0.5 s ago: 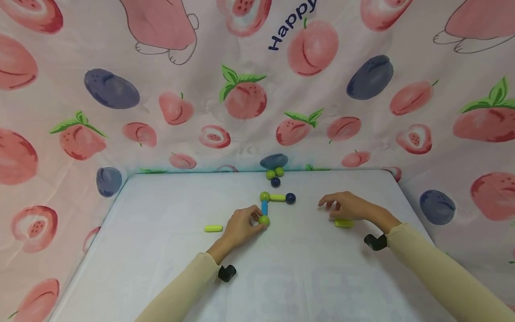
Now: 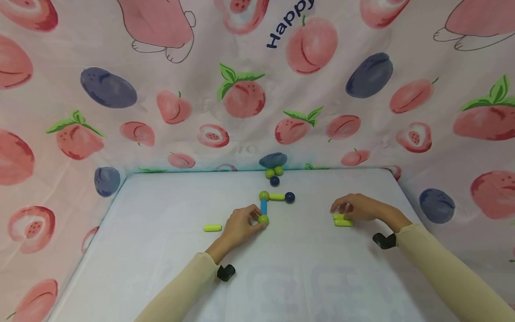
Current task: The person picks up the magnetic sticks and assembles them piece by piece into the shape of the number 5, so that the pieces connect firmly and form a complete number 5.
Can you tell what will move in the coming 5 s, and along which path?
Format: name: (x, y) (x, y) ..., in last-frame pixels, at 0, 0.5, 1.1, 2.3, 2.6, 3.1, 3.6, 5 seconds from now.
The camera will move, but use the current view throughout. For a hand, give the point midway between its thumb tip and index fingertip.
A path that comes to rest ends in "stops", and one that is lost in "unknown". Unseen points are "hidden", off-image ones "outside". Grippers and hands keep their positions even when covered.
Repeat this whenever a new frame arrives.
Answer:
yellow-green magnetic stick: (340, 216) (340, 217) (340, 216) (317, 212) (304, 213) (288, 217) (278, 219) (277, 220)
right hand: (338, 215) (338, 217) (339, 217) (316, 212) (303, 213) (288, 217) (279, 218) (280, 220)

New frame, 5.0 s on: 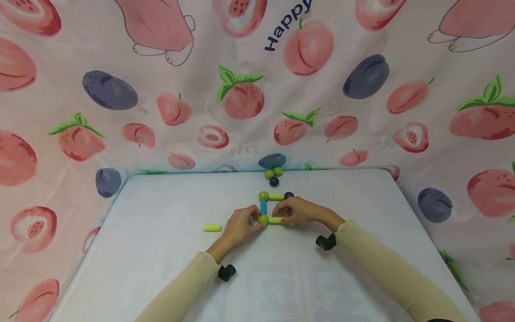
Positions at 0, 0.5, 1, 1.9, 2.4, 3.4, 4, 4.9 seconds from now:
green magnetic ball: (278, 172) (278, 172) (278, 172) (277, 172) (278, 172) (282, 174) (296, 179) (303, 206)
right hand: (279, 220) (280, 208) (280, 186) (279, 171) (278, 172) (283, 174) (296, 179) (303, 206)

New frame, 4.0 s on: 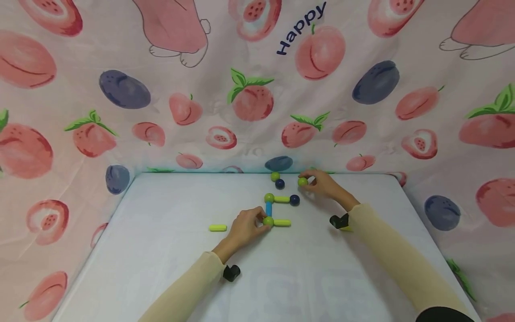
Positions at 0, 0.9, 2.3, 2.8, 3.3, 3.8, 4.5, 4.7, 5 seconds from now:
green magnetic ball: (303, 182) (309, 208) (297, 221) stops
right hand: (302, 182) (309, 209) (297, 221) (297, 221) (298, 221) (311, 220) (336, 224) (340, 226) (342, 228)

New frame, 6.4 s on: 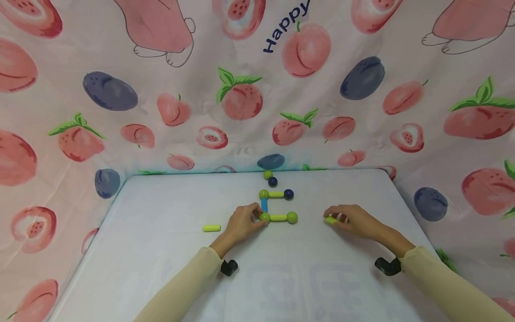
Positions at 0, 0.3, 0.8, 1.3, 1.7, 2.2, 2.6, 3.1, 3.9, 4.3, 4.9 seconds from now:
yellow-green magnetic stick: (332, 221) (327, 220) (314, 223) (304, 228) (300, 231) (296, 229) stops
right hand: (330, 221) (324, 221) (312, 223) (303, 229) (299, 231) (296, 229) (294, 229) (293, 230) (294, 231) (296, 230) (289, 205)

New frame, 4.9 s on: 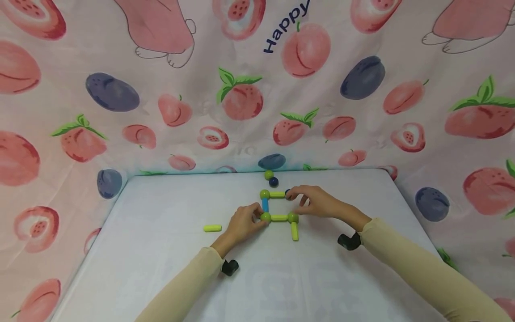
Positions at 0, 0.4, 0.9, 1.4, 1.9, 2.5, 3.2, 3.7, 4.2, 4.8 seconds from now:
yellow-green magnetic stick: (279, 217) (279, 217) (279, 217) (279, 217) (279, 217) (279, 217) (280, 215) (279, 209) stops
green magnetic ball: (293, 218) (293, 218) (293, 218) (293, 218) (293, 218) (293, 218) (293, 215) (293, 209) (292, 204) (293, 204)
yellow-green magnetic stick: (295, 232) (295, 232) (295, 232) (295, 232) (295, 232) (295, 232) (295, 227) (295, 221) stops
dark blue magnetic ball: (274, 182) (274, 182) (274, 182) (273, 182) (273, 182) (273, 180) (283, 183) (292, 195) (299, 213) (299, 230)
magnetic stick-and-ball assembly with blue stick: (266, 205) (265, 206) (265, 206) (265, 206) (265, 205) (265, 206) (266, 203) (266, 197) stops
left hand: (267, 218) (267, 218) (267, 218) (267, 218) (267, 218) (267, 218) (268, 215) (268, 209) stops
right hand: (290, 205) (278, 186) (273, 180) (273, 182) (273, 181) (273, 180) (283, 184) (291, 196) (299, 213) (300, 229)

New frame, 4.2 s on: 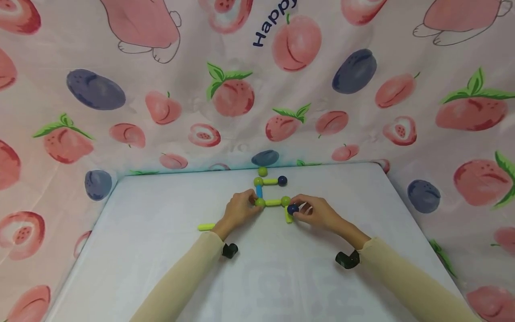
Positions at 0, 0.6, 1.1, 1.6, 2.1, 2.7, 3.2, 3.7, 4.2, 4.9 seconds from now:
dark blue magnetic ball: (293, 209) (293, 227) (294, 227) (294, 228) (294, 228) (294, 229) (295, 229) (296, 229) (291, 227) (290, 226)
left hand: (261, 204) (261, 204) (261, 203) (267, 198) (283, 206) (291, 215) stops
right hand: (293, 210) (294, 226) (294, 227) (294, 228) (295, 228) (296, 229) (297, 228) (298, 228) (293, 226) (293, 227)

